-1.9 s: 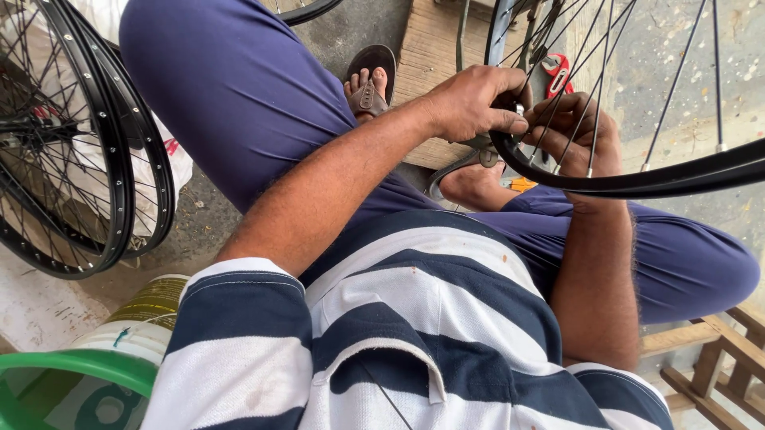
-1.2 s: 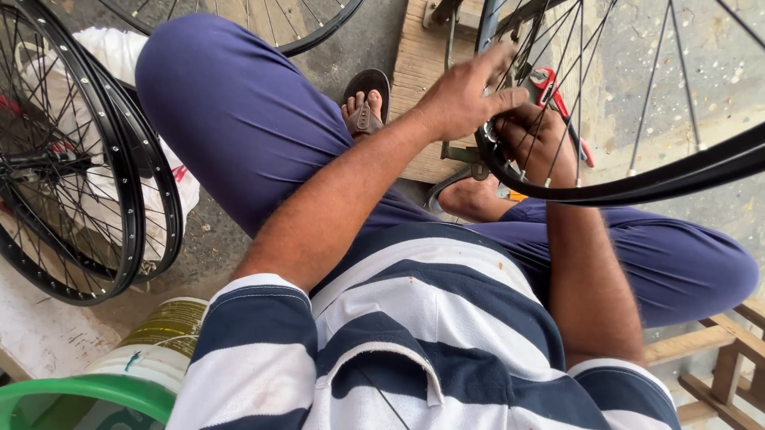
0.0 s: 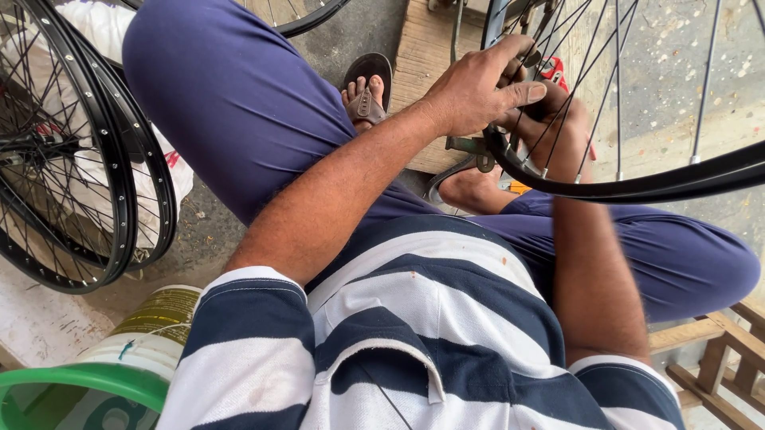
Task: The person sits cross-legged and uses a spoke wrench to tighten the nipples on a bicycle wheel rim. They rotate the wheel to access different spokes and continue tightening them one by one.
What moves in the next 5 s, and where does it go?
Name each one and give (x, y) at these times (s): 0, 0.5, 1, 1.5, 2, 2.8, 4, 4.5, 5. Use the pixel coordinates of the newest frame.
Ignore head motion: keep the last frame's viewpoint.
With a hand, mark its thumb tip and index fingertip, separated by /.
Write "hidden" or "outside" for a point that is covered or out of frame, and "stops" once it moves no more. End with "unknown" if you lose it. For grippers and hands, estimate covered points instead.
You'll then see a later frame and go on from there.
black spoked bicycle wheel: (622, 91) (621, 87) (615, 90) (620, 92) (661, 74) outside (615, 147) (609, 151) (685, 138)
small metal spoke wrench: (509, 129) (507, 116) (521, 120) (513, 130) (523, 150) hidden hidden hidden hidden
left hand: (543, 91)/(530, 45) (544, 88)/(531, 47) (530, 79)/(532, 62) (524, 108)/(536, 88) (513, 167)/(530, 145) (641, 120)/(623, 104) (496, 192)/(503, 172) (495, 193)/(499, 174) (603, 279)/(596, 207)
right hand: (501, 109)/(509, 97) (499, 123)/(516, 113) (523, 120)/(528, 102) (517, 132)/(524, 119) (537, 143)/(541, 131) (536, 116)/(542, 101) (512, 166)/(505, 157) stops

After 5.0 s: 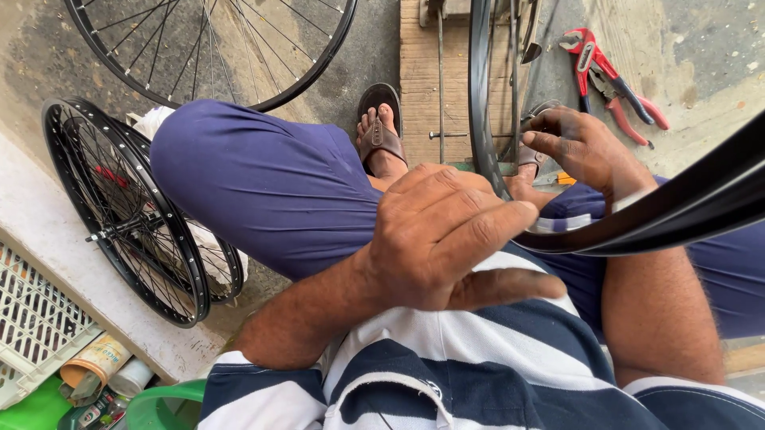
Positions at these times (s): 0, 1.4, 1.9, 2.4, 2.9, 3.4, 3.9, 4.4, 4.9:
black spoked bicycle wheel: (604, 122) (599, 116) (610, 64) (615, 60) (621, 57) (619, 50) (617, 51) (613, 52) (606, 55)
small metal spoke wrench: hidden hidden (510, 108) (505, 110) (500, 103) (501, 109) (531, 94) (516, 105) (504, 118)
left hand: (535, 284)/(515, 214) (497, 207)/(493, 186) (529, 71)/(504, 2) (535, 68)/(520, 19) (534, 61)/(519, 19) (537, 61)/(523, 22) (513, 60)/(518, 46) (516, 74)/(519, 60) (518, 77)/(524, 72)
right hand: (525, 140)/(529, 132) (527, 126)/(526, 128) (510, 116)/(511, 81) (508, 111)/(509, 89) (528, 55)/(489, 61) (500, 115)/(509, 99) (530, 97)/(529, 70) (513, 104)/(521, 81) (523, 113)/(514, 91)

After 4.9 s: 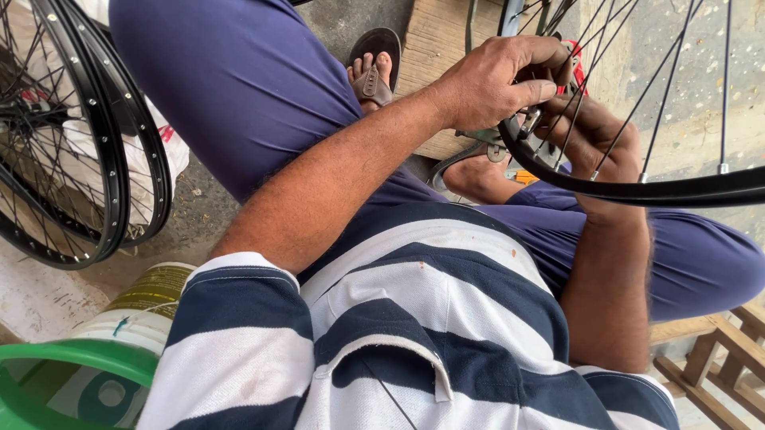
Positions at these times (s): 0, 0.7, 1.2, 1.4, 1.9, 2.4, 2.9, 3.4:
small metal spoke wrench: (530, 122) (544, 118) (528, 119) (548, 118) (532, 118) (533, 110) (584, 89) (531, 110)
left hand: (554, 89)/(557, 87) (552, 137)/(537, 96) (569, 84)/(552, 13) (574, 93)/(556, 7) (574, 92)/(557, 11) (573, 91)/(557, 12) (574, 90)/(555, 17) (550, 70)/(550, 65)
right hand: (553, 122)/(546, 101) (573, 125)/(564, 117) (546, 105)/(543, 100) (560, 102)/(565, 92) (537, 112)/(544, 93) (573, 68)/(551, 76) (570, 97)/(587, 89) (534, 110)/(540, 90)

